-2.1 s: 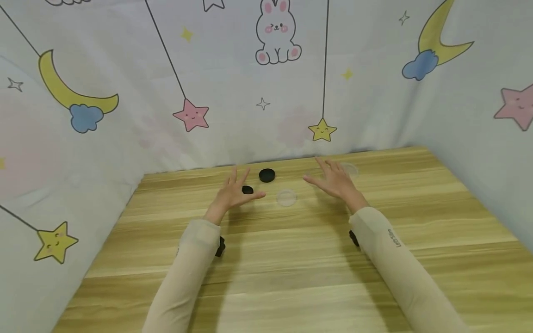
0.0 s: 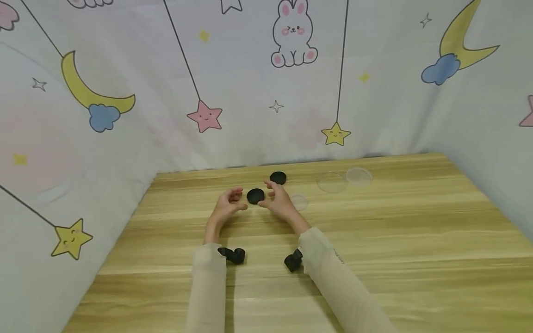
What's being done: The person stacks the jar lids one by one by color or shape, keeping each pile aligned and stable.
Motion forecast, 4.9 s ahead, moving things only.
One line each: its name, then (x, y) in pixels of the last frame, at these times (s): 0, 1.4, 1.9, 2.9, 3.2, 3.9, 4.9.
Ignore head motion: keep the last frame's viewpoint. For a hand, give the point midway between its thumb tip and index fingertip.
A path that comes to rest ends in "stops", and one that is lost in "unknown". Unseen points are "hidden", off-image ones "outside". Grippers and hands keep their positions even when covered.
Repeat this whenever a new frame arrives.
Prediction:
black jar lid: (256, 196) (254, 197) (266, 208) (273, 219) stops
black jar lid: (278, 178) (278, 178) (278, 178) (278, 178) (278, 178) (278, 179) (271, 157)
left hand: (241, 195) (245, 197) (257, 207) (266, 218) (260, 194) (268, 181) (260, 162)
right hand: (257, 190) (255, 194) (267, 204) (273, 215) (282, 186) (279, 179) (272, 161)

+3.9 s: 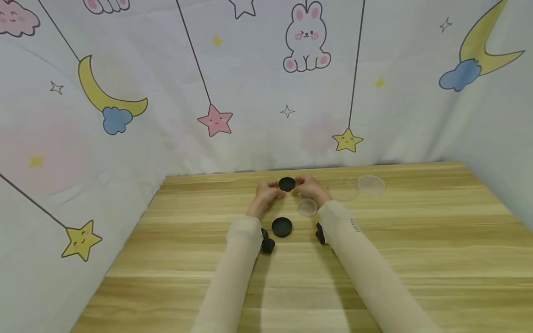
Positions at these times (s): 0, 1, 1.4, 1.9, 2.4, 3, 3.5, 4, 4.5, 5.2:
black jar lid: (287, 184) (282, 162) (281, 181) (285, 207) (282, 218) (281, 224) stops
left hand: (277, 186) (270, 167) (269, 184) (276, 206) (274, 218) (273, 224) (271, 220) (293, 184) (334, 186) (329, 189)
right hand: (288, 184) (282, 167) (284, 183) (286, 208) (283, 216) (283, 220) (282, 217) (328, 176) (354, 187) (349, 190)

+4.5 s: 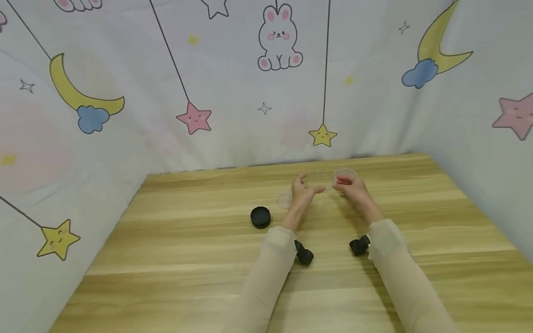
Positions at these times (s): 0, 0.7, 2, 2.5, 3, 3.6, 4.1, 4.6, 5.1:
large clear lid: (319, 181) (318, 182) (322, 188) (322, 205) (321, 210) stops
left hand: (310, 179) (306, 182) (310, 188) (311, 202) (311, 209) (310, 210) (316, 198) (335, 171) (333, 178)
right hand: (329, 180) (325, 183) (330, 186) (329, 201) (328, 206) (327, 208) (339, 189) (358, 172) (346, 174)

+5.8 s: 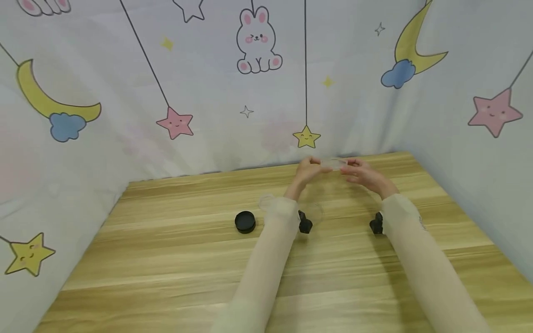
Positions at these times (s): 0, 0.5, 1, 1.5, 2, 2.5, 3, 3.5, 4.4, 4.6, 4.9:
medium translucent lid: (333, 164) (333, 173) (323, 188) (307, 206) (306, 211) stops
left hand: (321, 166) (321, 172) (312, 190) (297, 205) (296, 211) (296, 211) (294, 202) (259, 183) (256, 203) stops
right hand: (336, 165) (332, 173) (322, 185) (308, 202) (307, 207) (306, 208) (304, 199) (282, 189) (269, 198) stops

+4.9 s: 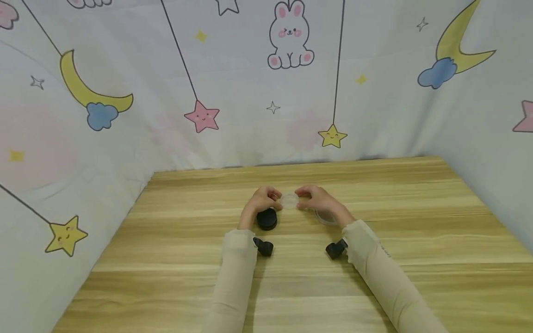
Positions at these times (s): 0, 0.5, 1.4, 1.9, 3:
small translucent lid: (289, 201) (288, 200) (306, 182) (326, 194) (332, 210)
left hand: (277, 201) (277, 198) (294, 182) (313, 196) (318, 212)
right hand: (291, 198) (290, 196) (308, 181) (327, 192) (332, 209)

